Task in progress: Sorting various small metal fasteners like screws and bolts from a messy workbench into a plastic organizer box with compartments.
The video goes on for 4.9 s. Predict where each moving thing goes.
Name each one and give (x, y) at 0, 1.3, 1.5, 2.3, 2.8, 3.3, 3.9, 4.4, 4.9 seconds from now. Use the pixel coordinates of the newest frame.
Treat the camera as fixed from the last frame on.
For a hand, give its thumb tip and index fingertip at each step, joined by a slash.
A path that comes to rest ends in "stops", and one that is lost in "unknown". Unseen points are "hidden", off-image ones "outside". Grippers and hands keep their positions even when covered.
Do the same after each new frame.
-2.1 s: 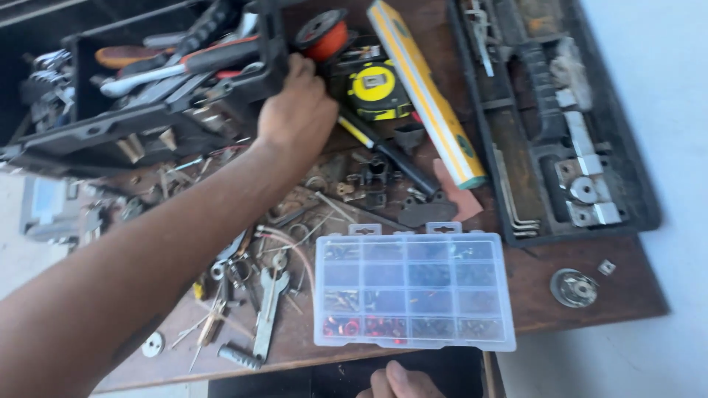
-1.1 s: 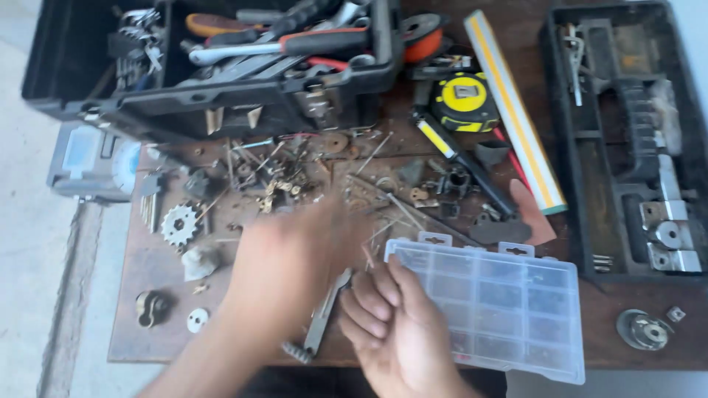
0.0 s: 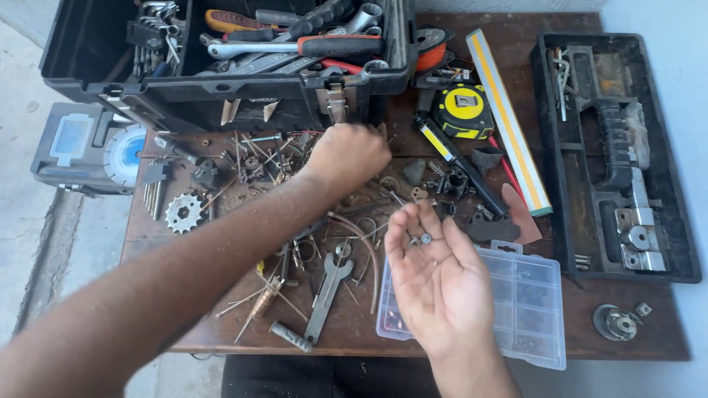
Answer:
left hand: (366, 159)/(359, 163) (304, 260)/(348, 255) (298, 248)/(333, 245) (234, 283)/(234, 338) (238, 285)/(239, 337) (240, 279)/(242, 334) (169, 237)/(157, 217) (190, 233)/(178, 207) (193, 232)/(193, 229)
right hand: (448, 218)/(423, 204) (290, 271)/(284, 304) (230, 300)/(247, 311) (265, 223)/(267, 210) (269, 204)/(279, 207) (236, 227)/(239, 216) (244, 190)/(244, 186) (256, 197)/(263, 195) (235, 199)/(229, 190)

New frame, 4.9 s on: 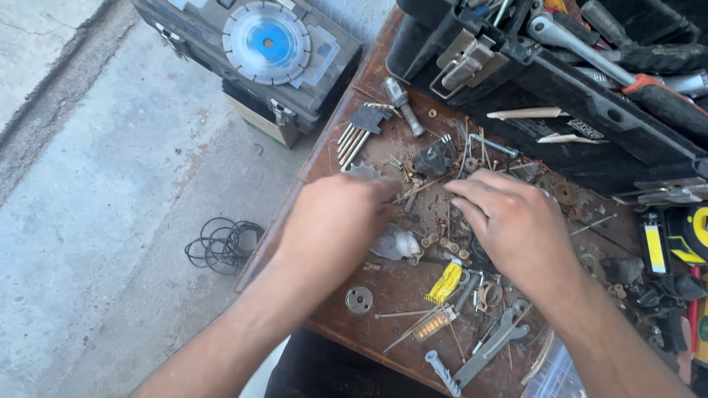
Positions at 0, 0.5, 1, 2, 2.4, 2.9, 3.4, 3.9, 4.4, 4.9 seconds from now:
handful of small screws and bolts: hidden hidden hidden (358, 375) (360, 379) (352, 363) (345, 377) (340, 381) (335, 387) (337, 388)
left hand: (378, 209)/(382, 207) (396, 205)/(388, 195) (393, 265)/(406, 291) (386, 344)/(415, 341) (382, 354)/(400, 372) (361, 313)/(382, 337) (333, 314)/(393, 271) (341, 345)/(383, 278) (337, 356)/(384, 302) (340, 357)/(389, 303)
right hand: (453, 206)/(447, 189) (445, 208)/(443, 194) (466, 300)/(455, 298) (469, 219)/(477, 192) (402, 179)/(405, 162) (416, 191)/(410, 174) (368, 370)/(362, 365) (435, 195)/(432, 181) (435, 198)/(426, 181) (425, 189)/(428, 185)

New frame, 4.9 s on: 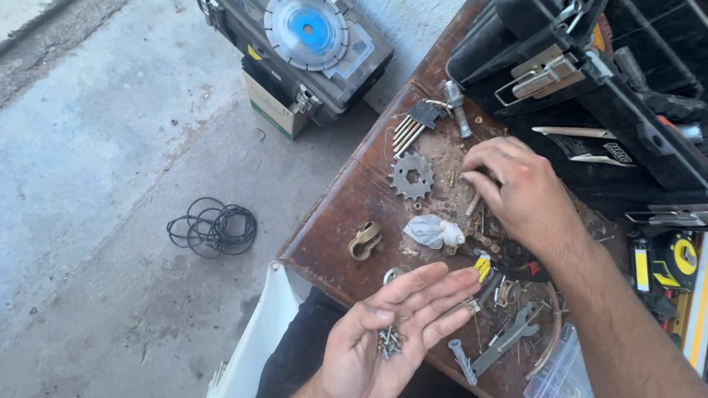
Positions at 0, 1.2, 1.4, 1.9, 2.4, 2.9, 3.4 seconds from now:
handful of small screws and bolts: (388, 342) (390, 341) (392, 347) (398, 351) (405, 359) (404, 354) (398, 348)
left hand: (393, 313)/(442, 268) (386, 288)/(439, 264) (389, 290)/(440, 266) (392, 292)/(446, 267) (400, 296)/(455, 279) (397, 292)/(448, 268) (393, 287)/(446, 270)
right hand: (463, 177)/(466, 173) (465, 254)/(464, 249) (444, 139)/(443, 126) (432, 348)/(419, 340) (474, 127)/(478, 122) (472, 184)/(469, 184) (493, 147)/(493, 127)

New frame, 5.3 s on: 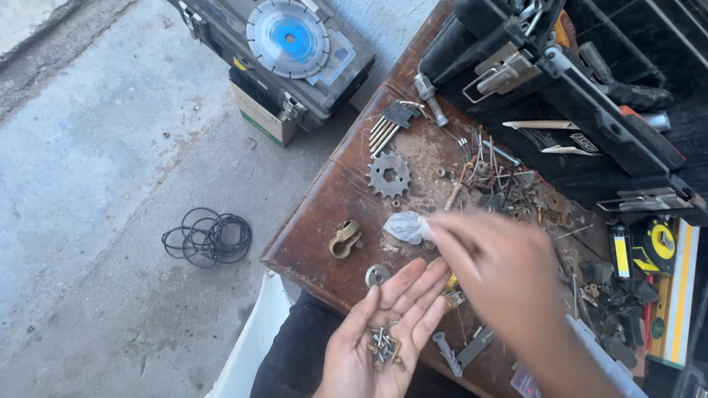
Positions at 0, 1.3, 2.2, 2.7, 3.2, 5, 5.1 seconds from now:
clear plastic compartment organizer box: (581, 365) (581, 365) (581, 365) (581, 365) (581, 365) outside outside
handful of small screws and bolts: (384, 346) (366, 349) (381, 363) (383, 365) (382, 365) hidden hidden
left hand: (375, 287)/(422, 263) (361, 291)/(410, 275) (374, 305)/(423, 288) (378, 307)/(430, 292) (379, 304)/(428, 291) outside outside
right hand: (432, 239)/(444, 266) (493, 226)/(487, 211) (434, 171)/(443, 166) (404, 351)/(404, 350) (478, 171)/(470, 156) outside outside

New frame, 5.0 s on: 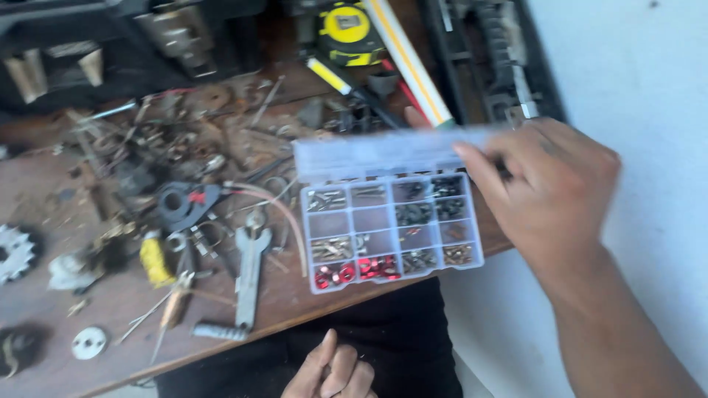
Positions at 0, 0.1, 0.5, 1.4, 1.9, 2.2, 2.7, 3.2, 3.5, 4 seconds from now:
clear plastic compartment organizer box: (393, 227) (398, 219) (400, 223) (394, 210) stops
handful of small screws and bolts: hidden hidden hidden (348, 211) (300, 216) hidden hidden hidden hidden (471, 233)
left hand: (332, 333)/(324, 391) (337, 329)/(330, 380) (348, 259)/(343, 309) (325, 175)/(356, 160) (301, 186)/(305, 202) (380, 194)/(385, 238) (422, 203)/(435, 244) (427, 195)/(438, 233) (439, 195)/(446, 234) (465, 200)/(464, 235)
right hand: (456, 141)/(482, 152) (470, 140)/(476, 110) (481, 252)/(464, 234) (490, 148)/(480, 128) (497, 214)/(488, 204) (541, 255)/(500, 245) (546, 305)/(503, 272) (514, 299)/(470, 302) (522, 305)/(468, 303) (445, 274)/(426, 265)

